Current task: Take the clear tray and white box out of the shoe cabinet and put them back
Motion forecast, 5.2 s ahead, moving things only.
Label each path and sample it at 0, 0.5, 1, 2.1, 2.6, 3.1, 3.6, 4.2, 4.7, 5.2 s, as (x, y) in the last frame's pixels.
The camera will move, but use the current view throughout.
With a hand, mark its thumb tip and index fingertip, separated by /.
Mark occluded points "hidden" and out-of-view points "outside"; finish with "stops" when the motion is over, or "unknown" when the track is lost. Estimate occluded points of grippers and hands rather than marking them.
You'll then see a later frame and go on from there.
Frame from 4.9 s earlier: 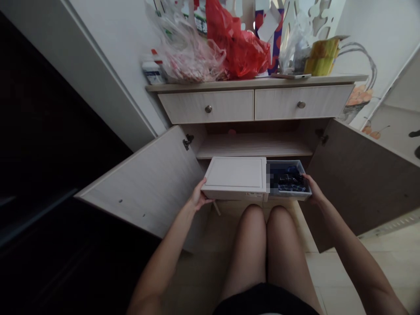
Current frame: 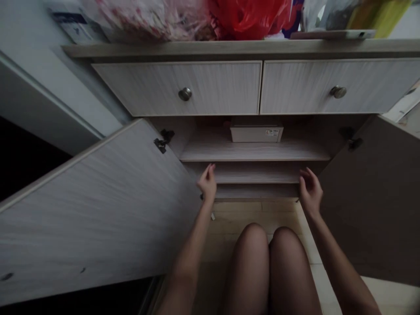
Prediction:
left cabinet door: (112, 214) (112, 214) (125, 217) (211, 173) (211, 168) (211, 166) (209, 166) (205, 176) stops
right cabinet door: (374, 201) (374, 201) (399, 212) (310, 173) (308, 167) (308, 166) (308, 166) (319, 178) stops

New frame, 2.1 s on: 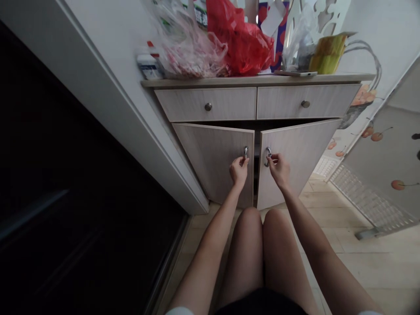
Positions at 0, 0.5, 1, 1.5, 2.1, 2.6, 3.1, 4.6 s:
left cabinet door: (220, 164) (219, 160) (220, 159) (218, 158) (218, 160) (218, 160) (218, 160) (206, 172)
right cabinet door: (294, 162) (293, 159) (293, 158) (293, 157) (294, 158) (294, 158) (294, 158) (308, 166)
left hand: (247, 159)/(247, 160) (250, 152)/(250, 152) (251, 148)/(250, 149) (251, 146)/(250, 147) (240, 152)/(238, 141) (240, 165)/(235, 152) (247, 158)/(244, 147) (217, 190)/(216, 188)
right hand: (269, 155)/(270, 159) (262, 146)/(264, 150) (261, 144)/(262, 146) (260, 141)/(262, 145) (271, 153)/(273, 136) (277, 168)/(278, 147) (272, 159)/(272, 145) (303, 187)/(303, 186)

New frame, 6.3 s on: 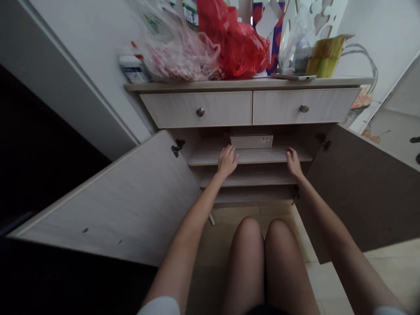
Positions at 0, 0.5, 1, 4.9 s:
white plastic box: (251, 140) (255, 140) (230, 145) (210, 147)
left hand: (237, 154)/(237, 147) (238, 146)/(239, 137) (215, 151)/(214, 147) (213, 152)/(210, 146)
right hand: (288, 150)/(286, 148) (273, 133)/(267, 136) (252, 145)/(248, 145) (265, 144)/(265, 125)

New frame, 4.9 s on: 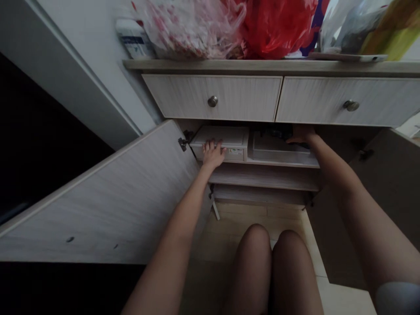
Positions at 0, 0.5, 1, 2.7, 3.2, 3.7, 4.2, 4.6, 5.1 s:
black bundle of items: (278, 133) (321, 146) (322, 149) (345, 164) stops
left cabinet door: (118, 201) (118, 201) (118, 201) hidden (209, 187) (226, 171) (224, 167) stops
right cabinet door: (377, 201) (377, 201) (377, 201) hidden (347, 197) (324, 182) (321, 176) stops
right hand: (285, 145)/(287, 122) (312, 148)/(331, 141) (308, 146)/(317, 142) unknown

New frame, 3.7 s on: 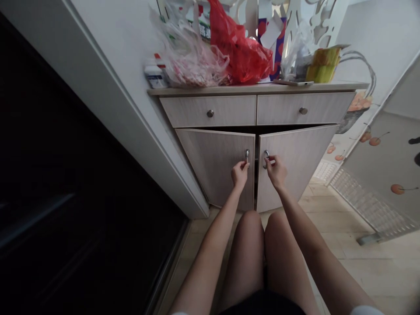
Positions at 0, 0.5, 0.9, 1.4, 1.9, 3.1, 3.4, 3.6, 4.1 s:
left cabinet door: (221, 167) (219, 164) (220, 163) (219, 164) (219, 165) (219, 165) (218, 171) (212, 174) (198, 188)
right cabinet door: (293, 165) (293, 162) (292, 161) (292, 162) (293, 163) (293, 164) (296, 168) (299, 171) (312, 178)
left hand: (247, 164)/(247, 164) (250, 156)/(250, 156) (250, 153)/(250, 153) (251, 153)/(251, 152) (238, 157)/(241, 173) (250, 154)/(252, 155) (240, 170)/(242, 173) (228, 183)/(230, 183) (193, 203)/(193, 202)
right hand: (267, 158)/(268, 160) (262, 148)/(262, 150) (260, 145)/(261, 148) (260, 145)/(261, 147) (275, 153)/(276, 167) (259, 148)/(258, 149) unknown

